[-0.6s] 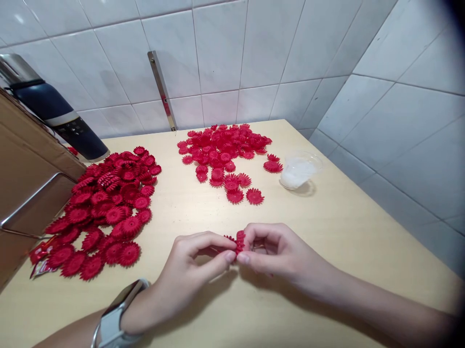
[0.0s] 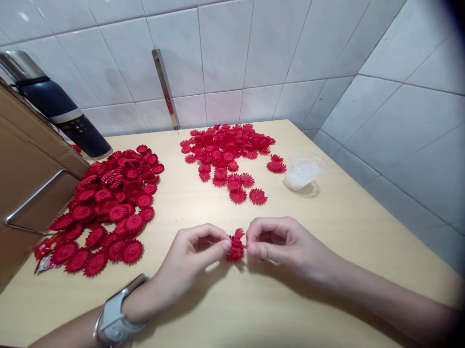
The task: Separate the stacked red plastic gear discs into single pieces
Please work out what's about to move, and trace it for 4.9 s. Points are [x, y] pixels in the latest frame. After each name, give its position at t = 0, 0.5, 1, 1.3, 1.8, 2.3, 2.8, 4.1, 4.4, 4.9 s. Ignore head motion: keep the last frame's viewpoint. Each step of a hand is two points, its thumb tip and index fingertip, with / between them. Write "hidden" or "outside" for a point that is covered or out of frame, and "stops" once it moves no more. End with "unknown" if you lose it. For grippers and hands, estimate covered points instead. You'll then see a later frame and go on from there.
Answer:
red gear disc: [239, 239] [237, 227] hidden hidden hidden hidden hidden hidden hidden hidden
small red gear disc: hidden [217, 221] [197, 191] stops
left hand: [234, 243]/[237, 253] [206, 218]/[210, 224] [206, 214]/[213, 212] [216, 225]/[220, 222] [228, 245]/[234, 244] [231, 253]/[233, 250] [231, 255]/[234, 252] [242, 265]/[241, 246] [244, 270]/[245, 255] [242, 272]/[247, 259]
right hand: [244, 248]/[253, 255] [247, 229]/[256, 236] [239, 253]/[238, 245] [241, 252]/[238, 260] [242, 251]/[244, 252] [244, 257]/[241, 259] [242, 256]/[238, 260] [240, 265]/[243, 266] [241, 258]/[242, 264] [241, 260]/[241, 267]

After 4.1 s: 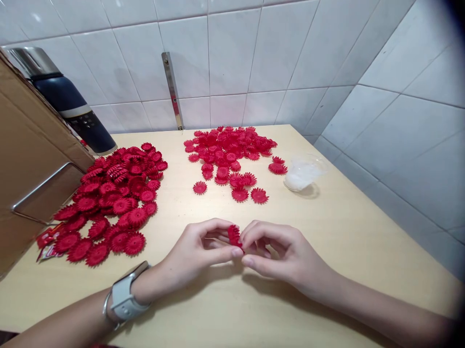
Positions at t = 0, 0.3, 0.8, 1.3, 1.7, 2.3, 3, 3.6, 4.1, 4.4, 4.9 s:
stack of red gear discs: [235, 237] [237, 242] [238, 244] [238, 248] [236, 236] [235, 241] [216, 221] stops
red gear disc: hidden hidden hidden hidden hidden hidden [260, 199] [241, 240] [244, 238] [240, 239] [248, 248]
left hand: [244, 255]/[244, 238] [246, 260]/[247, 246] [244, 262]/[249, 249] [240, 264]/[251, 252] [241, 259]/[236, 226] [234, 250]/[244, 224] [223, 233]/[229, 214] [243, 249]/[234, 224] [234, 222]/[238, 255] [240, 242]/[237, 267] [241, 247]/[241, 265]
right hand: [242, 255]/[245, 257] [244, 248]/[244, 255] [244, 250]/[243, 256] [247, 259]/[250, 265] [244, 246]/[247, 255] [248, 249]/[250, 259] [266, 200]/[271, 213] [241, 245]/[250, 262] [257, 244]/[242, 241] [251, 246]/[239, 241] [244, 247]/[265, 274]

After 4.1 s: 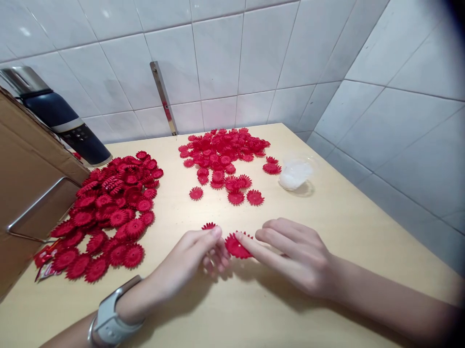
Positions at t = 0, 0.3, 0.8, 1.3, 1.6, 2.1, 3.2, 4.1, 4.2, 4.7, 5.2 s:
red gear disc: [239, 245] [235, 247] [243, 255] [245, 265] [245, 261] [247, 260] [230, 242] [242, 247] [243, 249] [243, 250] [245, 247]
red gear disc: hidden hidden hidden hidden hidden hidden [242, 246] [246, 213] stops
left hand: [228, 230]/[234, 263] [236, 249]/[234, 275] [237, 255]/[237, 273] [235, 256]/[240, 269] [239, 258]/[238, 263] [245, 271]/[243, 271] [229, 241]/[229, 253] [231, 255]/[234, 258] [230, 254]/[234, 258] [234, 251]/[238, 252] [231, 247]/[234, 246]
right hand: [253, 250]/[238, 247] [246, 252]/[234, 248] [239, 255]/[260, 281] [240, 261]/[263, 282] [241, 261]/[266, 282] [237, 265]/[262, 285] [240, 247]/[261, 270] [244, 247]/[253, 268] [245, 247]/[253, 268] [238, 248]/[257, 271] [241, 250]/[264, 272]

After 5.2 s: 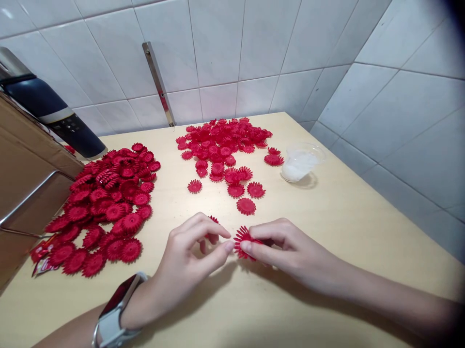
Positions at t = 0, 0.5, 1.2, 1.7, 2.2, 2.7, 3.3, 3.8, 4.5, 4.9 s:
stack of red gear discs: [212, 221] [212, 221] [212, 221] [209, 236] [215, 236] [232, 232] [240, 241] [242, 243] [237, 244] [223, 236]
red gear disc: [246, 243] [245, 260] [250, 220] [255, 181] stops
left hand: [230, 243]/[233, 241] [233, 260]/[242, 268] [197, 210]/[200, 213] [210, 227]/[211, 235] [209, 223]/[212, 229] [221, 245]/[231, 242] [229, 259]/[242, 243] [230, 260]/[242, 244] [235, 246]/[239, 251] [215, 234]/[215, 244]
right hand: [241, 246]/[265, 267] [238, 270]/[260, 281] [253, 216]/[269, 229] [254, 204]/[251, 191] [241, 254]/[238, 260] [233, 239]/[235, 244] [244, 240]/[245, 247] [246, 245]/[245, 244] [238, 248]/[243, 258] [244, 234]/[250, 240]

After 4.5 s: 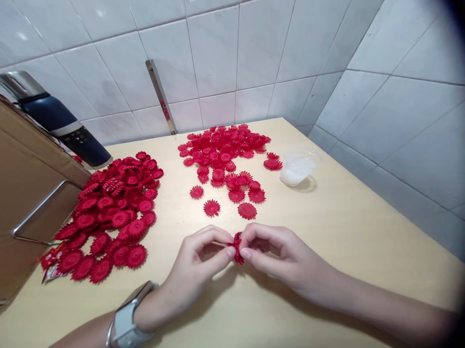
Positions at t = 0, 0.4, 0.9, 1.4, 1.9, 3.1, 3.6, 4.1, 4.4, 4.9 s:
stack of red gear discs: [238, 247] [225, 239] [208, 225] [237, 237] [238, 240] [238, 248] [239, 250] [244, 244] [243, 245] [240, 249]
red gear disc: hidden [238, 235] [250, 215] [236, 195] stops
left hand: [237, 249]/[240, 254] [217, 238]/[217, 248] [203, 226]/[200, 237] [231, 246]/[236, 248] [233, 251]/[242, 252] [237, 250]/[238, 258] [240, 254]/[242, 262] stops
right hand: [239, 251]/[244, 261] [245, 238]/[251, 244] [257, 224]/[264, 229] [236, 249]/[239, 251] [242, 241]/[242, 247] [241, 251]/[243, 259] [240, 262]/[243, 257] [240, 258]/[248, 264] [240, 260]/[248, 260] [238, 245]/[253, 265]

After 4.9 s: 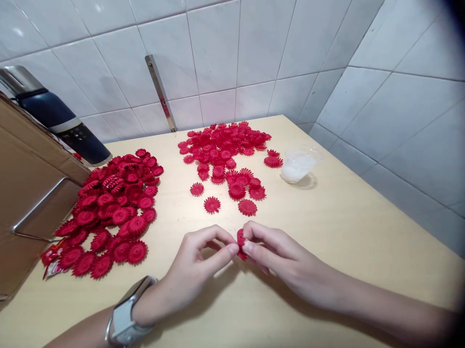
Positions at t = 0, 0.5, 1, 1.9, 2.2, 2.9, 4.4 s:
stack of red gear discs: [241, 244] [240, 241] [242, 240] [211, 211] [213, 211] [218, 231] [227, 236]
red gear disc: hidden hidden hidden [257, 215] [252, 210] [246, 232] [242, 233]
left hand: [240, 246]/[242, 257] [237, 243]/[238, 251] [238, 247]/[241, 255] [205, 211]/[203, 219] [210, 215]/[205, 220] [225, 226]/[224, 232] [239, 253]/[243, 250]
right hand: [239, 240]/[254, 260] [240, 242]/[250, 255] [239, 250]/[251, 256] [257, 221]/[265, 226] [256, 219]/[265, 223] [244, 227]/[249, 216] [238, 249]/[248, 252]

